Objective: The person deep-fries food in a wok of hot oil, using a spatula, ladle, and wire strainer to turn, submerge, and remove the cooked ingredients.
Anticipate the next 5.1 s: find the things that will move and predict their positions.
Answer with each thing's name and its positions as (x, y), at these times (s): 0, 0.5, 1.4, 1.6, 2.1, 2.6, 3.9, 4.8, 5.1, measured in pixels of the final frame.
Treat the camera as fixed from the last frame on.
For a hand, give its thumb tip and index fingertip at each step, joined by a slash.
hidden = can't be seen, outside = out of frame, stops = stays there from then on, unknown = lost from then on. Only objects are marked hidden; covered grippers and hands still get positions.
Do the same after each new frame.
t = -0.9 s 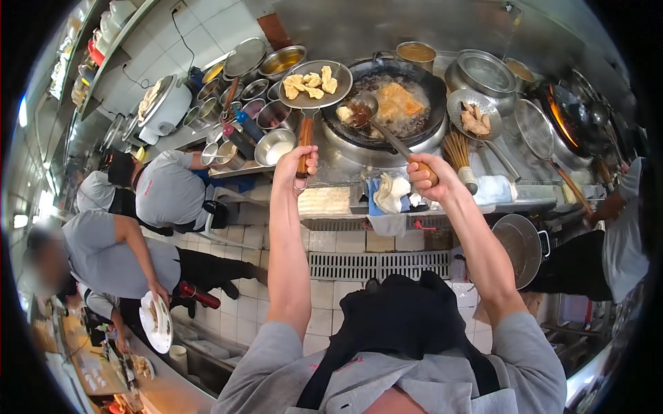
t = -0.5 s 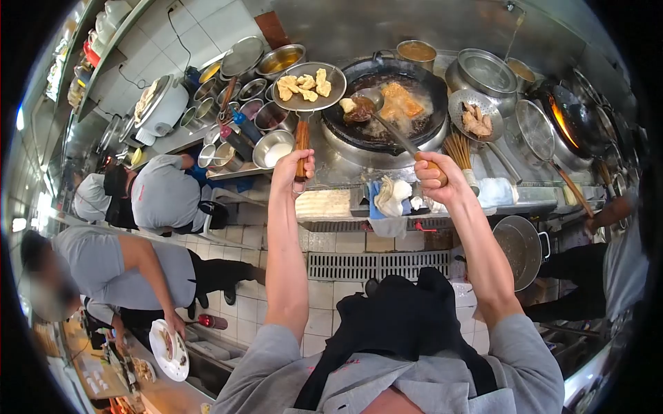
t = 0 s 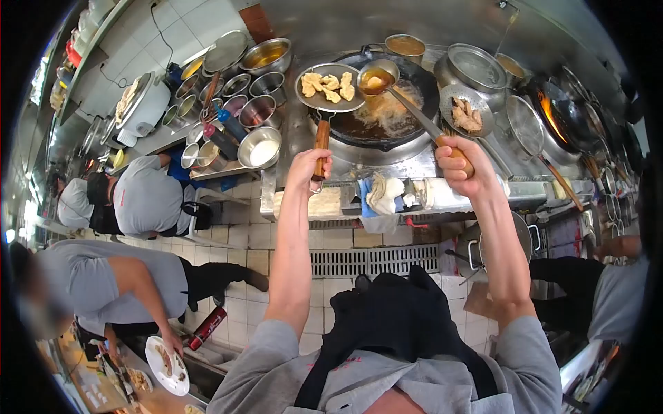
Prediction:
wire strainer with wooden handle: (329, 94) (359, 94) (326, 83) (319, 86) (370, 95) (391, 86) (356, 99) (239, 350) outside
long steel ladle with wooden handle: (379, 79) (375, 45) (379, 112) (384, 105) (404, 67) (436, 38) (393, 66) (263, 328) outside
batch of golden fried pieces: (327, 86) (357, 87) (322, 73) (315, 77) (366, 87) (388, 77) (350, 93) (228, 348) outside
left hand: (328, 151)/(327, 155) (341, 152)/(349, 154) (314, 150)/(321, 149) (311, 153)/(316, 153) (360, 155)/(364, 157) (377, 152)/(382, 153) (384, 169)/(386, 167) (337, 388)/(335, 379) outside
right hand: (447, 139)/(450, 145) (437, 148)/(440, 126) (459, 182)/(453, 179) (468, 182)/(468, 187) (479, 152)/(473, 147) (491, 158)/(486, 137) (467, 159)/(459, 149) (410, 317)/(396, 325) (365, 394)/(354, 398)

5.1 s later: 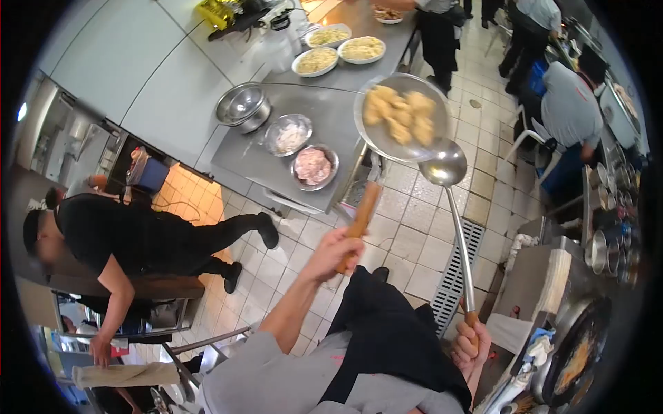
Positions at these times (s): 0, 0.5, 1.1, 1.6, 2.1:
wire strainer with wooden handle: (400, 124) (217, 97) (234, 88) (580, 185) hidden
long steel ladle with wooden handle: (443, 162) (408, 138) (471, 139) hidden hidden
batch of golden fried pieces: (400, 114) (215, 91) hidden hidden hidden
left hand: (361, 243)/(368, 234) (236, 160)/(237, 162) (246, 170)/(245, 169) (492, 235)/(495, 231) (589, 340)/(588, 338)
right hand: (478, 325)/(465, 306) (451, 291)/(440, 273) (477, 301)/(470, 280) (521, 408)/(531, 400) outside

